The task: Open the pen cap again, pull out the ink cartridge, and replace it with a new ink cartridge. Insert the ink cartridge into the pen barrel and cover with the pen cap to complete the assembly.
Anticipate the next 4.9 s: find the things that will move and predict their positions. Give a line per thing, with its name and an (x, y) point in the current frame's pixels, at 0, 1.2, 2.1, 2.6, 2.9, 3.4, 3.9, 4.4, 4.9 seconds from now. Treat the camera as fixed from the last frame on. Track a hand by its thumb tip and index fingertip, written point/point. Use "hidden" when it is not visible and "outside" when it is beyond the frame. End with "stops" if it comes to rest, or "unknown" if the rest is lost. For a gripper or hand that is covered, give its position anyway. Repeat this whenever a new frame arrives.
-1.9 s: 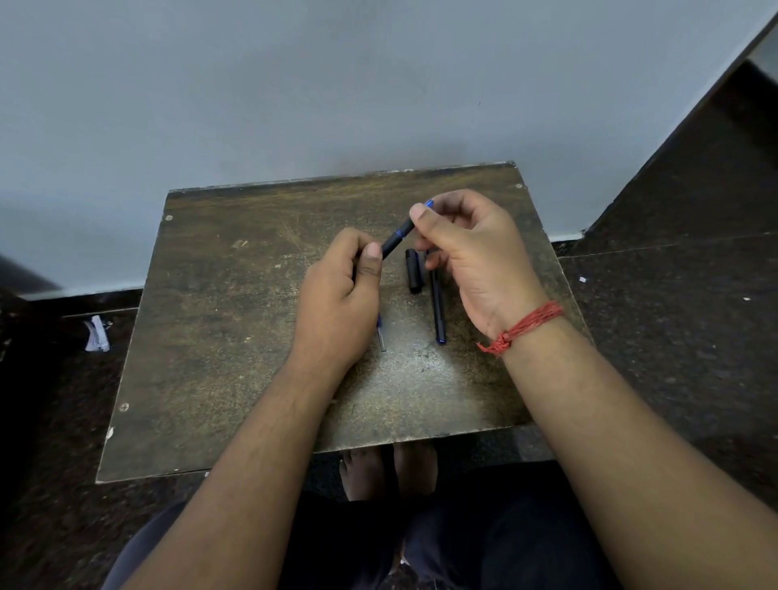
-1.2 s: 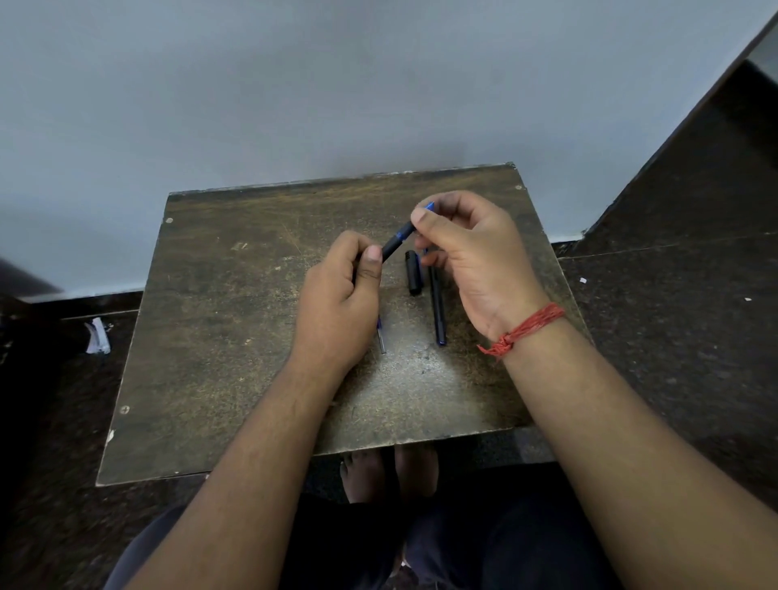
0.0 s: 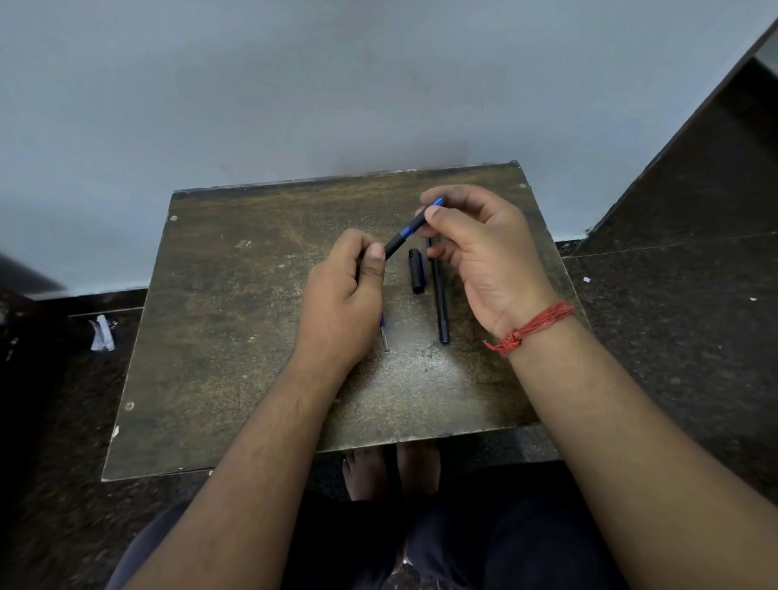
black pen barrel: (379, 257) (361, 248) (381, 257) (369, 248) (359, 245) (356, 243) (333, 235) stops
black and blue pen grip tip: (423, 215) hidden hidden (447, 265) stops
blue ink cartridge: hidden (388, 210) (420, 221) (500, 204) (505, 246) (491, 264) (484, 258) (484, 258) hidden
blue ink cartridge: (383, 324) (383, 324) (383, 324) (383, 324) (383, 324) (383, 324) (383, 324) (354, 282) (392, 231)
left hand: (377, 244)/(382, 267) (354, 237)/(361, 259) (377, 247)/(379, 266) (362, 241)/(369, 262) (352, 236)/(359, 261) (348, 234)/(356, 260) (323, 230)/(333, 251) (311, 227)/(323, 250) (318, 227)/(330, 252)
right hand: (427, 216)/(425, 205) (449, 238)/(457, 234) (415, 217)/(427, 230) (520, 196)/(509, 190) (510, 215)/(499, 229) (495, 232)/(493, 223) (383, 257)/(398, 263) (365, 290)/(370, 287) (396, 240)/(400, 234)

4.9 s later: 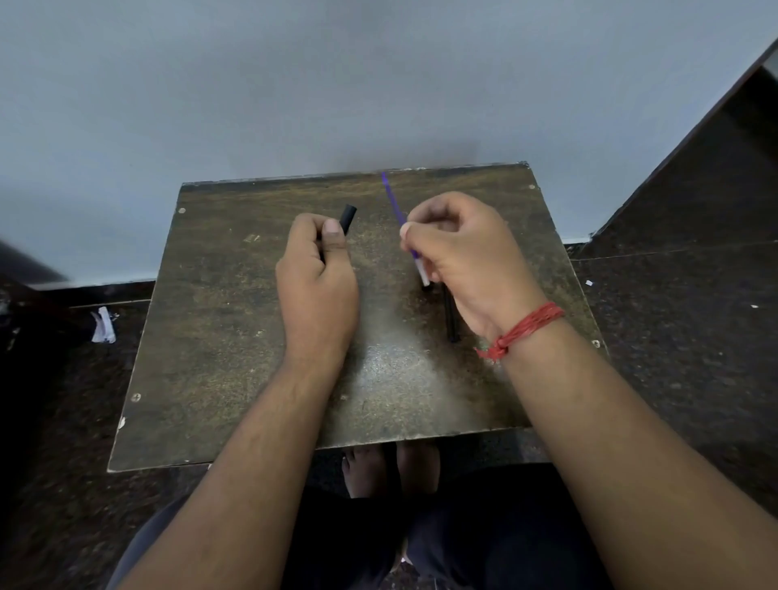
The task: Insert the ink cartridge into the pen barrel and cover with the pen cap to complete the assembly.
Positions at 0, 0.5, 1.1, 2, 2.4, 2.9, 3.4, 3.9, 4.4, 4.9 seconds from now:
black pen barrel: (340, 229) (379, 246) (387, 248) (381, 246) (378, 243) (384, 248) (393, 253) (391, 253) (401, 253) (402, 253)
black and blue pen grip tip: (458, 264) (458, 264) (458, 264) (458, 264) (458, 255) (464, 201) (461, 199) (428, 221) (439, 224) (439, 224)
blue ink cartridge: (405, 229) (461, 204) (432, 207) (414, 212) (410, 210) (420, 216) (424, 228) hidden hidden hidden
left hand: (330, 222)/(341, 248) (373, 237)/(378, 259) (381, 240)/(384, 261) (373, 235)/(378, 259) (369, 235)/(376, 257) (377, 240)/(381, 261) (386, 244)/(388, 264) (384, 245)/(385, 264) (397, 246)/(396, 263) (397, 247)/(396, 263)
right hand: (407, 237)/(412, 231) (446, 207)/(455, 203) (450, 186)/(452, 199) (467, 218)/(465, 221) (464, 253)/(466, 239) (465, 198)/(470, 191) (463, 197)/(462, 189) (427, 224)/(420, 217) (426, 207)/(442, 243) (427, 205)/(446, 228)

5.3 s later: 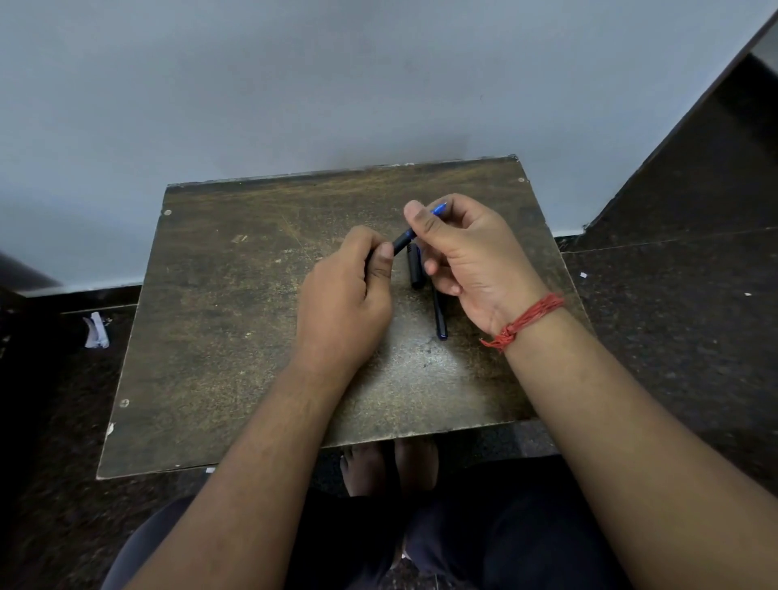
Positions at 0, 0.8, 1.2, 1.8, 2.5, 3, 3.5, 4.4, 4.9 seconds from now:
black pen barrel: (390, 251) (384, 248) (380, 246) (385, 247) (345, 235) (338, 233) (354, 239) (378, 248) (364, 248)
black and blue pen grip tip: (425, 220) (418, 216) (415, 213) (421, 215) (371, 194) (363, 191) (383, 200) hidden hidden
black pen cap: (416, 266) (416, 266) (416, 266) (416, 266) (416, 266) (388, 264) (430, 199) (423, 208) (406, 204)
left hand: (384, 244)/(383, 259) (379, 242)/(378, 257) (374, 240)/(376, 257) (386, 242)/(385, 255) (343, 225)/(346, 243) (336, 224)/(341, 242) (351, 232)/(355, 246) (375, 242)/(374, 257) (359, 245)/(359, 257)
right hand: (409, 206)/(427, 222) (413, 212)/(410, 204) (418, 203)/(416, 204) (424, 208)/(421, 208) (410, 233)/(428, 243) (384, 258)/(402, 252) (436, 204)/(444, 198) (416, 212)/(426, 208) (401, 210)/(407, 188)

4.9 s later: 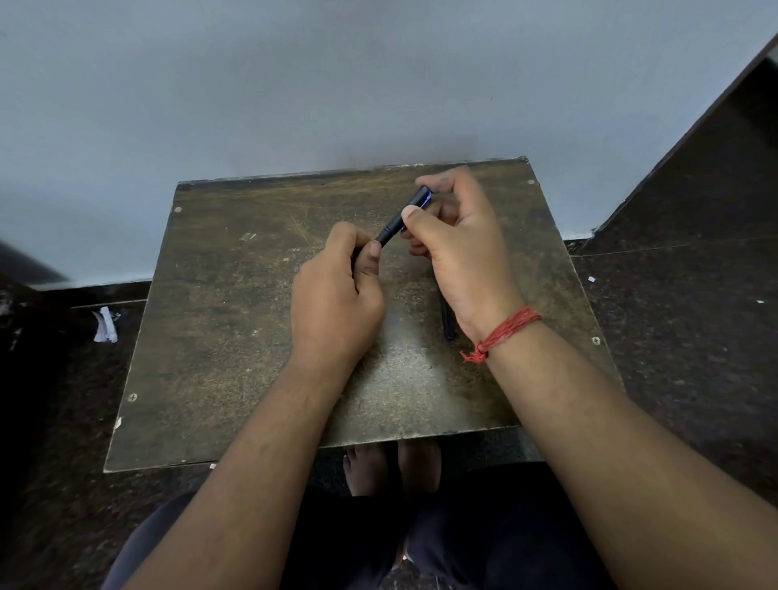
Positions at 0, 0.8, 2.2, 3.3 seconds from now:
black pen barrel: (372, 248) (438, 265) (406, 281) (346, 309)
blue ink cartridge: (495, 249) (495, 249) (495, 249) (483, 225)
black pen cap: (416, 204) (452, 188) (400, 247) (338, 256)
capped black pen: (446, 315) (446, 315) (417, 251) (358, 293)
left hand: (368, 245)/(367, 257) (393, 240)/(386, 231) (337, 271)/(297, 226) (309, 298)/(274, 244)
right hand: (410, 210)/(417, 188) (442, 207)/(447, 192) (412, 295)/(420, 259) (481, 279)/(484, 253)

